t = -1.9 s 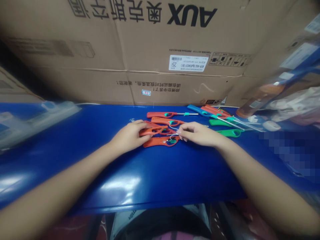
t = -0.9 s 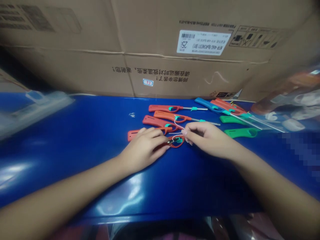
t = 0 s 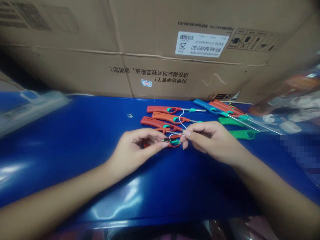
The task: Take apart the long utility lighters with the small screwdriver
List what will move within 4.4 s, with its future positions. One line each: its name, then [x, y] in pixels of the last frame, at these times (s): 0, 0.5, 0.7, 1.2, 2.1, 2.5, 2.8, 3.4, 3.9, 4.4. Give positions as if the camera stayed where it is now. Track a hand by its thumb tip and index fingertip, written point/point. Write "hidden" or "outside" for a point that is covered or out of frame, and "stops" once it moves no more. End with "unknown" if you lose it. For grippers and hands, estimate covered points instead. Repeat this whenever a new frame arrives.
metal lighter nozzle tube with igniter and white wires: [183, 134] [182, 135] [180, 137] [176, 140] [180, 141] [177, 142] [179, 138] [185, 141] [184, 139] [177, 136]
left hand: [167, 145]/[165, 140] [166, 144]/[166, 140] [168, 147]/[169, 143] [168, 149]/[170, 145] [168, 151]/[170, 147] [168, 150]/[171, 143] [163, 141]/[169, 139] [169, 145]/[171, 142] [167, 142]/[167, 141] [167, 142]/[168, 138]
right hand: [182, 132]/[184, 146] [181, 135]/[180, 131] [179, 139]/[178, 138] [177, 138]/[179, 141] [175, 142]/[175, 143] [176, 139]/[177, 143] [177, 135]/[179, 140] [175, 142]/[174, 141] [177, 144]/[175, 145] [180, 139]/[176, 141]

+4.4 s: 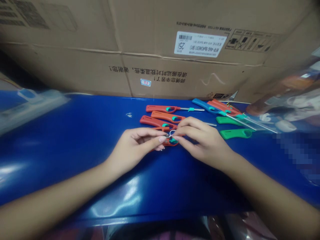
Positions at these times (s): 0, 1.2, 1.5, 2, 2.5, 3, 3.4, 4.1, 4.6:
metal lighter nozzle tube with igniter and white wires: [176, 134] [177, 136] [175, 139] [185, 140] [187, 140] [186, 143] [186, 143] [187, 141] [182, 145]
left hand: [166, 140]/[167, 137] [166, 141]/[168, 138] [167, 144]/[171, 139] [168, 148]/[173, 144] [168, 148]/[174, 143] [169, 149]/[173, 148] [168, 150]/[174, 147] [167, 149]/[168, 143] [165, 148]/[170, 148]
right hand: [179, 137]/[175, 139] [174, 143]/[172, 137] [175, 140]/[172, 137] [171, 141]/[173, 146] [173, 141]/[174, 146] [172, 146]/[171, 148] [172, 147]/[173, 149] [175, 146]/[175, 145] [177, 136]/[178, 153]

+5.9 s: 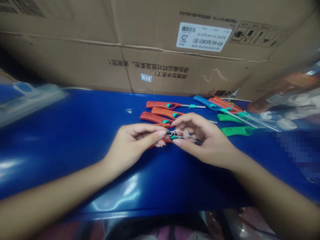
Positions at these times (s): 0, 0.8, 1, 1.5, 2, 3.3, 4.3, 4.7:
metal lighter nozzle tube with igniter and white wires: [188, 137] [189, 134] [188, 131] [197, 152] [200, 156] [207, 164] [207, 164] [206, 161]
left hand: [166, 134]/[167, 131] [164, 126]/[162, 125] [164, 128]/[162, 127] [165, 131]/[164, 128] [166, 134]/[165, 132] [169, 144]/[174, 137] [169, 142]/[171, 138] [168, 144]/[171, 141]
right hand: [176, 139]/[172, 128] [180, 136]/[178, 135] [180, 133]/[181, 135] [182, 125]/[181, 122] [184, 131]/[174, 133] [184, 134]/[176, 135] [184, 136]/[176, 137] [173, 143]/[170, 140]

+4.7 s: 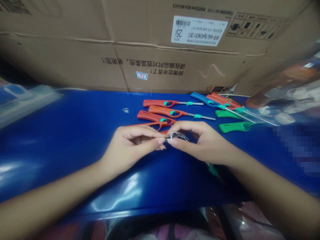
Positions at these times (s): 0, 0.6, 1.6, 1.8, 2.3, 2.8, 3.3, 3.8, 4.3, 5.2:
metal lighter nozzle tube with igniter and white wires: [202, 159] [205, 159] [206, 162] [205, 161] [206, 162] [206, 162] [203, 162] [200, 156] [202, 158] [189, 142]
left hand: [165, 142]/[167, 139] [166, 147]/[171, 143] [166, 147]/[171, 145] [165, 145]/[171, 142] [165, 144]/[171, 139] [164, 147]/[173, 146] [163, 146]/[173, 146] [160, 129]/[161, 123] [160, 129]/[162, 121] [162, 131]/[164, 121]
right hand: [169, 142]/[167, 139] [169, 147]/[174, 148] [168, 145]/[174, 149] [170, 144]/[171, 144] [170, 145]/[169, 135] [171, 149]/[171, 139] [170, 149]/[172, 141] [169, 140]/[173, 133] [165, 139]/[171, 130] [169, 134]/[172, 131]

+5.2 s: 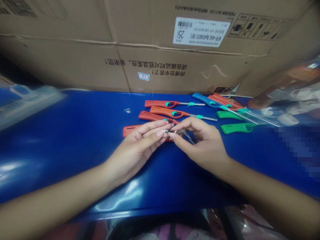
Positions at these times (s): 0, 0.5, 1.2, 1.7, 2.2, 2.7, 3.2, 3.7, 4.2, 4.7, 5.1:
metal lighter nozzle tube with igniter and white wires: [191, 143] [204, 161] [201, 158] [201, 159] [206, 165] [189, 144] [205, 166] [200, 162] [197, 160] [195, 161] [195, 162]
left hand: [164, 132]/[166, 122] [163, 130]/[163, 122] [163, 133]/[163, 124] [162, 133]/[161, 125] [166, 135]/[162, 127] [166, 136]/[161, 129] [166, 135]/[161, 131] [166, 136]/[165, 127] [167, 140]/[169, 133] [168, 140]/[168, 136] [167, 141]/[169, 137]
right hand: [171, 135]/[174, 132] [170, 133]/[172, 129] [171, 133]/[173, 131] [168, 136]/[171, 134] [169, 137]/[171, 137] [170, 138]/[169, 136] [168, 138]/[171, 137] [167, 138]/[170, 137] [168, 137]/[170, 136] [167, 142]/[176, 134] [165, 141]/[175, 136]

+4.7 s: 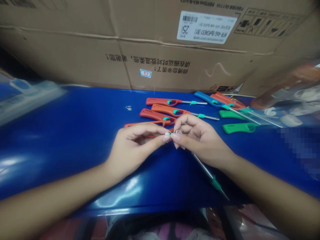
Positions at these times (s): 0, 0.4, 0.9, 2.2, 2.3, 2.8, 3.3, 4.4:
metal lighter nozzle tube with igniter and white wires: [198, 160] [198, 161] [198, 161] [202, 165] [201, 165] [202, 164] [201, 163] [197, 147]
right hand: [169, 139]/[178, 132] [168, 138]/[178, 134] [170, 135]/[176, 136] [168, 148]/[175, 137] [168, 148]/[175, 136] [169, 146]/[174, 140] [169, 147]/[175, 141] [176, 140]/[175, 141]

